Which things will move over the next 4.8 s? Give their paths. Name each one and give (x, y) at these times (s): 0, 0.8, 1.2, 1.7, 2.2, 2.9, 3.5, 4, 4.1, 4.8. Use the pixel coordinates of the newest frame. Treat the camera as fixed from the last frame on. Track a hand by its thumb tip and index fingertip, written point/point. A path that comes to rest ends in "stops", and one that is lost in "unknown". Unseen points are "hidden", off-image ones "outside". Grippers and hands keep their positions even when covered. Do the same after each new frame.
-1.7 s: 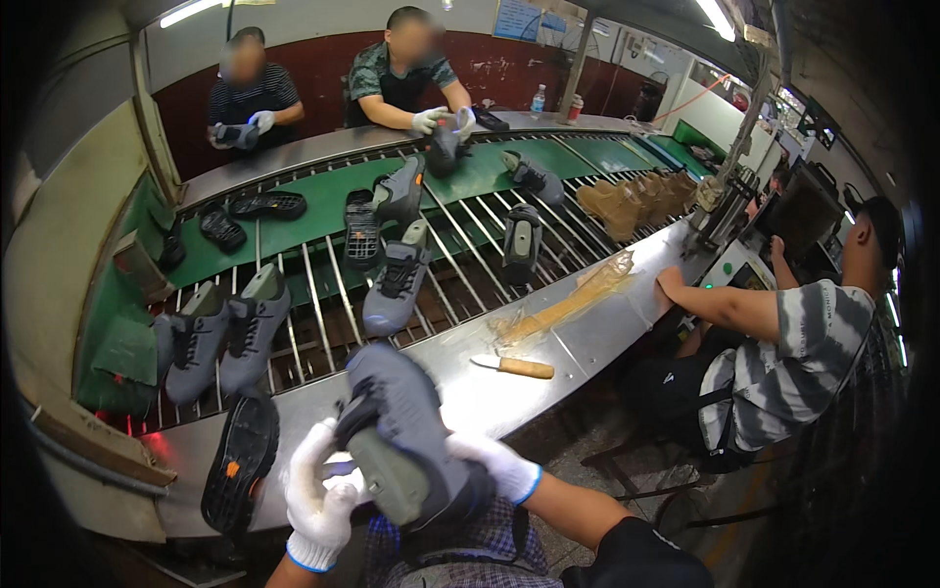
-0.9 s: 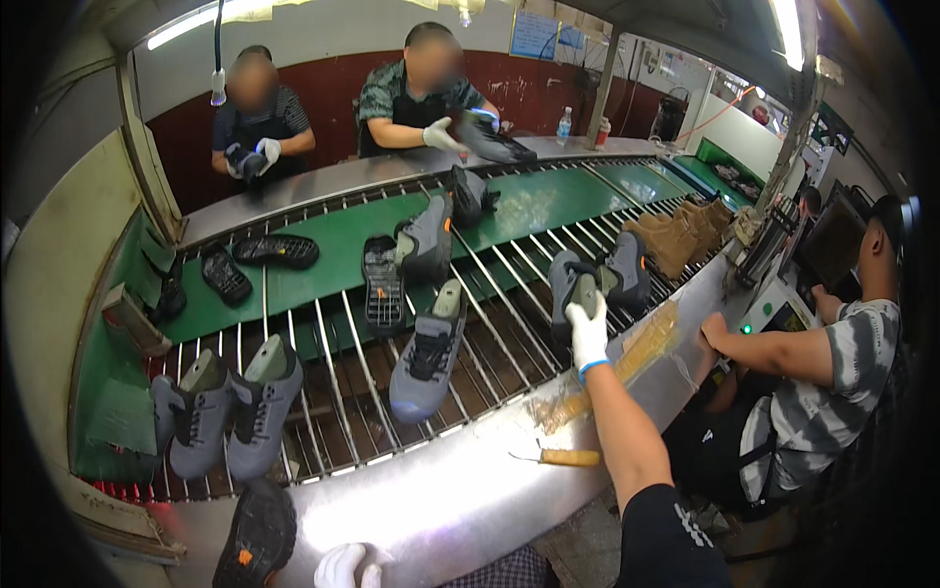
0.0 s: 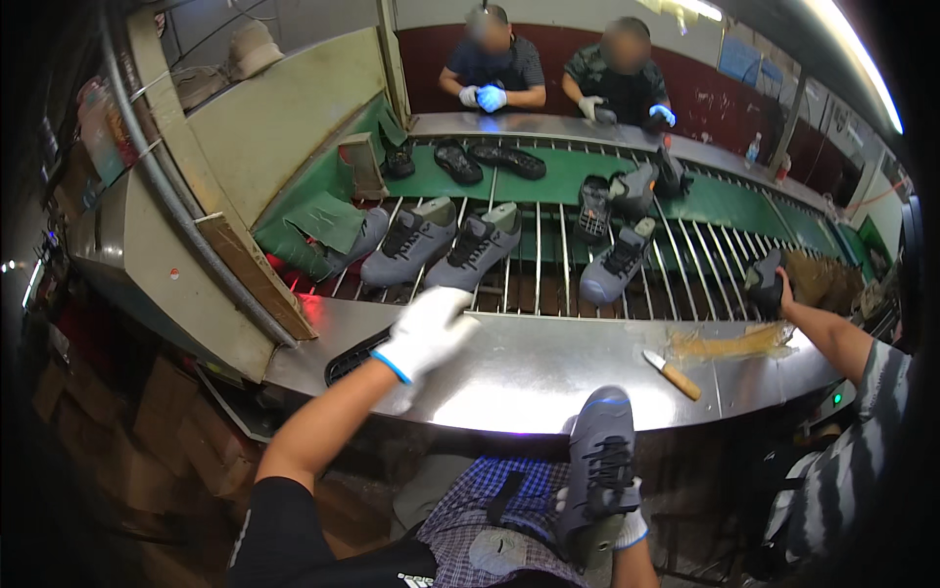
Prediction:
grey laced shoe upper on a last: (601, 470) (610, 492) (597, 513) (577, 517) (566, 516) (564, 516) (554, 518) (575, 505) stops
black rubber sole with orange mark: (360, 356) (523, 471) (544, 466) (518, 469) (545, 441) (545, 454) (533, 456) (520, 465) (521, 466) (530, 459)
left hand: (472, 336)/(467, 305) (508, 483)/(547, 411) (567, 441)/(592, 439) (523, 427)/(548, 425) (565, 385)/(580, 400) (570, 392)/(600, 392) (558, 407)/(586, 418) (574, 421)/(599, 438) (578, 424)/(602, 439) (560, 426)/(591, 430)
right hand: (622, 472)/(561, 482) (658, 488)/(577, 482) (632, 522)/(560, 506) (606, 529)/(545, 511) (598, 516)/(541, 500) (599, 523)/(539, 510) (585, 520)/(533, 509) (585, 517)/(535, 502) (586, 517)/(537, 500) (585, 513)/(546, 498)

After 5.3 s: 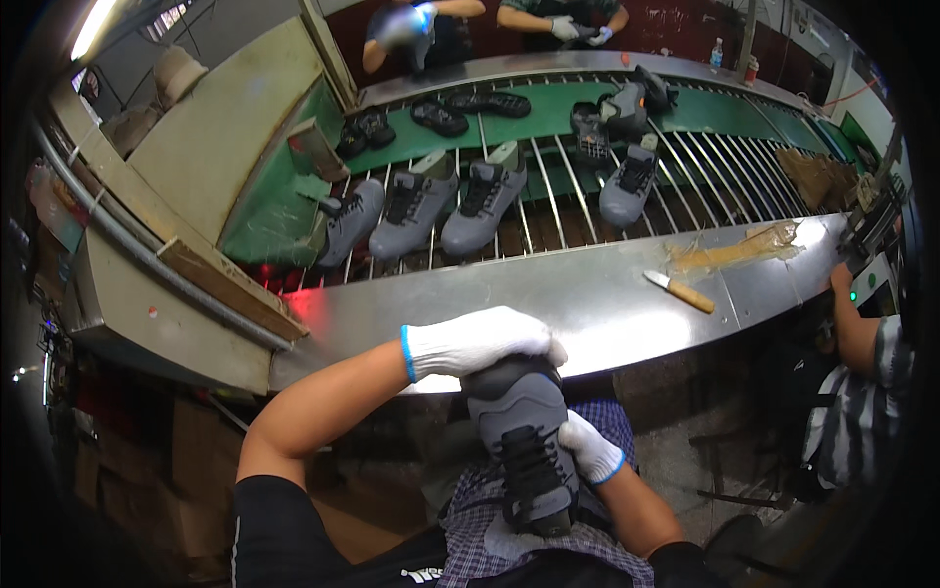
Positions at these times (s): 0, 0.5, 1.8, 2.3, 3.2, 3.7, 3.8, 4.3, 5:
grey laced shoe upper on a last: (526, 445) (526, 422) (484, 447) (484, 390) (480, 298) (465, 318) (458, 319) (449, 301) (484, 290)
black rubber sole with orange mark: (508, 379) (548, 348) (506, 383) (527, 324) (522, 243) (492, 260) (486, 261) (512, 281) (528, 266)
left hand: (546, 336)/(559, 350) (536, 295)/(528, 315) (458, 339)/(476, 339) (444, 380)/(486, 391) (498, 303)/(451, 209) (468, 312)/(411, 229) (466, 299)/(412, 222) (456, 358)/(445, 249) (508, 343)/(466, 265)
right hand: (553, 426)/(517, 408) (535, 405)/(526, 385) (523, 451)/(537, 384) (510, 406)/(562, 290) (546, 302)/(551, 287) (537, 312)/(537, 296) (537, 324)/(535, 300) (504, 327)/(485, 213) (531, 293)/(505, 228)

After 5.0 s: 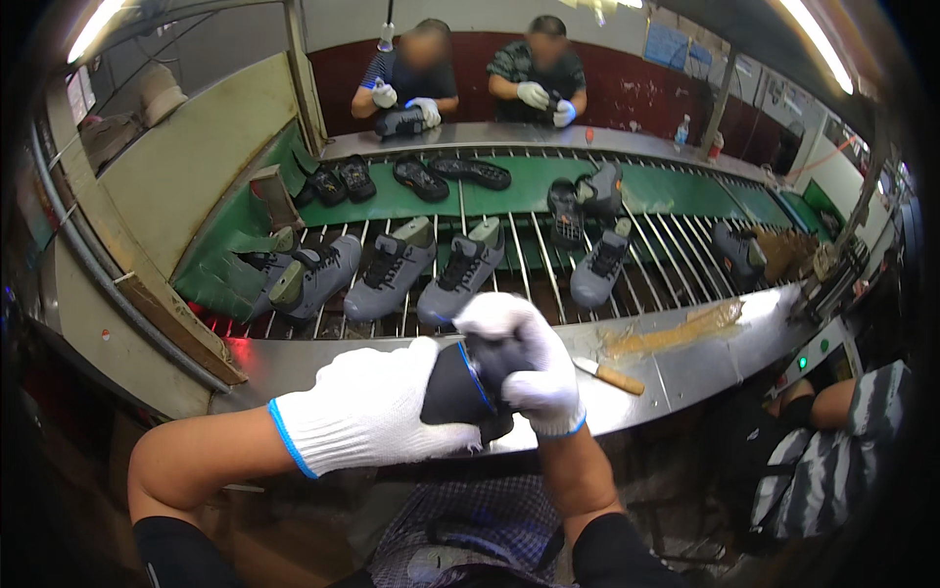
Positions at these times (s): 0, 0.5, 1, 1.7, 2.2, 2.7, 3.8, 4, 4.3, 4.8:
grey laced shoe upper on a last: (452, 390) (518, 397) (382, 398) (374, 414) (367, 416) (379, 413) (407, 406) (401, 407) (392, 413) (377, 413)
black rubber sole with orange mark: (499, 370) (549, 381) (380, 366) (378, 374) (367, 382) (368, 385) (401, 373) (401, 370) (371, 376) (363, 375)
knife with wooden handle: (609, 376) (609, 376) (622, 371) (395, 393) (445, 416) (522, 390) (390, 417) (404, 424) (465, 399) (507, 395)
left hand: (474, 443)/(433, 357) (514, 447)/(474, 380) (326, 394)/(301, 407) (383, 424)/(369, 379) (374, 425)/(365, 384) (446, 404)/(444, 354) (402, 407)/(405, 369) (398, 404)/(396, 369) (441, 418)/(435, 350) (406, 429)/(412, 382)
right hand: (502, 400)/(481, 332) (534, 392)/(531, 362) (617, 382)/(622, 359) (393, 410)/(422, 397) (451, 427)/(474, 410) (505, 403)/(518, 389) (395, 433)/(415, 420) (409, 438)/(436, 429) (465, 413)/(485, 410) (494, 414)/(514, 401)

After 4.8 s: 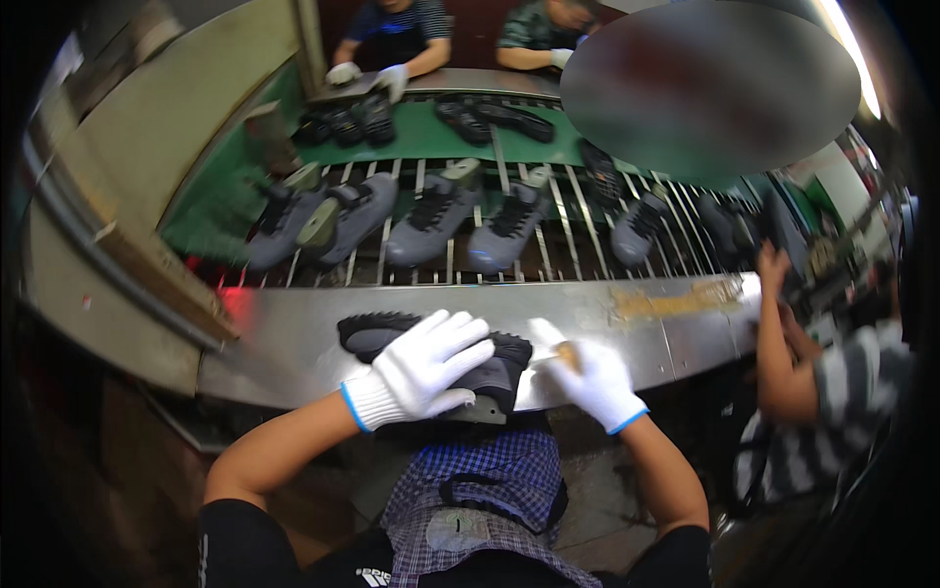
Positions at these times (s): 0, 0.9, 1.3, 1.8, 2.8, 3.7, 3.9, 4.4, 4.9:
grey laced shoe upper on a last: (448, 376) (484, 455) (481, 456) (497, 425) (680, 208) (685, 215) stops
black rubber sole with orange mark: (433, 332) (482, 375) (480, 388) (496, 338) hidden (695, 228) stops
knife with wooden handle: (562, 350) (594, 338) stops
left hand: (461, 390)/(478, 338) (469, 339)/(509, 365) (479, 372)/(505, 363) (466, 322)/(478, 305) (315, 340)/(310, 324) (309, 332)/(308, 319) stops
right hand: (545, 370)/(560, 356) (530, 450)/(479, 440) (520, 447)/(468, 441) (536, 403)/(494, 401) (660, 209)/(681, 198) (517, 246)/(535, 235) (563, 225)/(577, 214) (599, 216)/(610, 200) (590, 209)/(597, 197)

